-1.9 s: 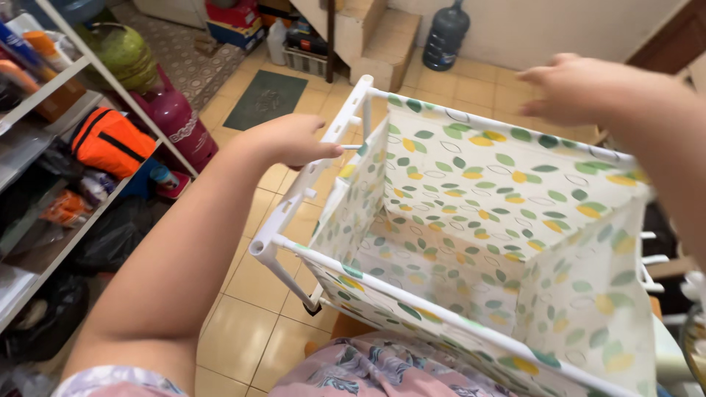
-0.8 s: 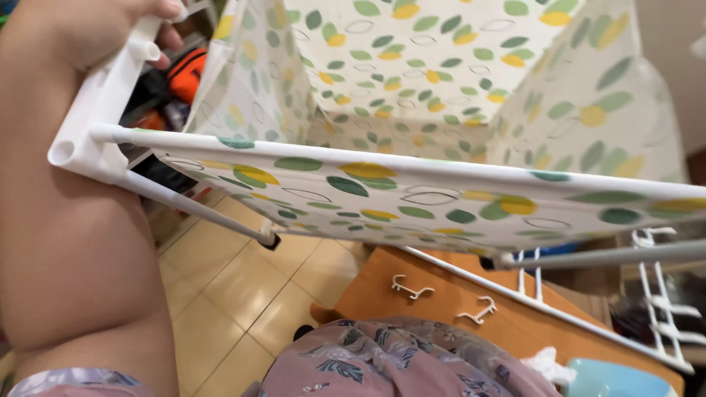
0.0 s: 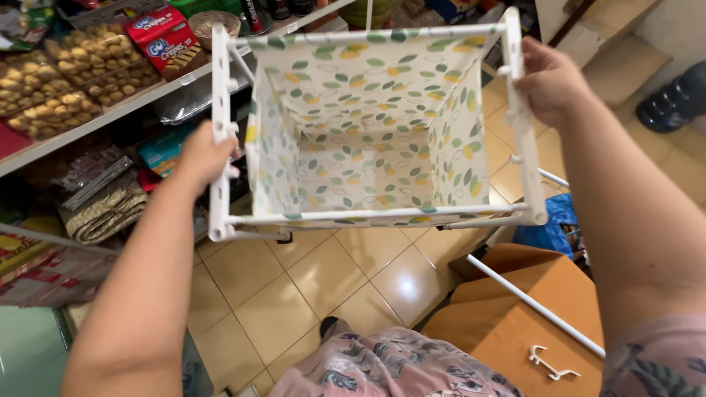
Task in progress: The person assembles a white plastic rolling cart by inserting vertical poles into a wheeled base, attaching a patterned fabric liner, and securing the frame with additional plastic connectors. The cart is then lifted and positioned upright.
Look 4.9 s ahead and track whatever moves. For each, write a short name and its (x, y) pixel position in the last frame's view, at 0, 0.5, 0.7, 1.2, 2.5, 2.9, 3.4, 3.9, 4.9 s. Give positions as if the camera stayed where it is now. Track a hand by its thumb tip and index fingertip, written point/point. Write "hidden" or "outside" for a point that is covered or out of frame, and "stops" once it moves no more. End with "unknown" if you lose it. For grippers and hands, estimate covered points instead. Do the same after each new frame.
white cart with leaf-patterned fabric liner: (370, 143) (350, 174) (348, 182) (357, 184) (399, 192) (398, 192) (392, 184) (393, 184) (399, 177)
left hand: (235, 143)/(230, 137) (262, 183)/(258, 176) (274, 195)/(270, 189) (313, 197)/(309, 192) (357, 206)/(351, 205) (364, 214)/(356, 215) (378, 228)/(376, 232) (391, 227)/(393, 221) (342, 183)/(333, 182)
right hand: (511, 83)/(512, 42) (430, 116)/(434, 91) (411, 119)/(417, 102) (407, 124)/(415, 114) (386, 219)/(396, 224) (383, 230)/(386, 226) (396, 224)/(397, 228) (397, 217)/(397, 224) (378, 191)/(383, 187)

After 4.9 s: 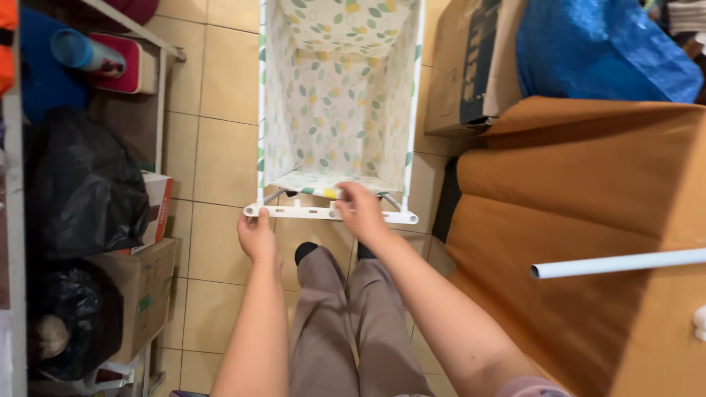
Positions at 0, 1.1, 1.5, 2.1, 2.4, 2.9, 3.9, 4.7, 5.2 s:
white cart with leaf-patterned fabric liner: (336, 99) (365, 101) (368, 94) (348, 113) (358, 125) stops
white pole frame with crossbars: (629, 262) (629, 262) (629, 262) (629, 262) (629, 262) outside outside outside outside
left hand: (263, 209)/(245, 210) (284, 205)/(278, 200) (284, 198)/(278, 193) (363, 249)/(349, 225) (521, 273)/(525, 251) (672, 94)/(680, 57) outside outside outside
right hand: (341, 200)/(342, 183) (271, 183)/(281, 190) (272, 182)/(286, 187) (397, 273)/(402, 266) (579, 347)/(578, 339) outside outside outside outside

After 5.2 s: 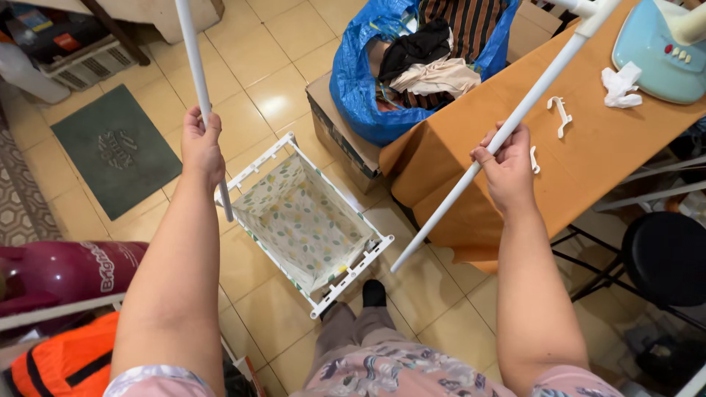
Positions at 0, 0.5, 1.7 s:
white pole frame with crossbars: (557, 22) (562, 60) (437, 61)
left hand: (216, 114)/(208, 106) (227, 97)/(225, 82) (285, 24)/(289, 22)
right hand: (477, 150)/(498, 126) (472, 166)/(495, 145) (427, 173)/(447, 163)

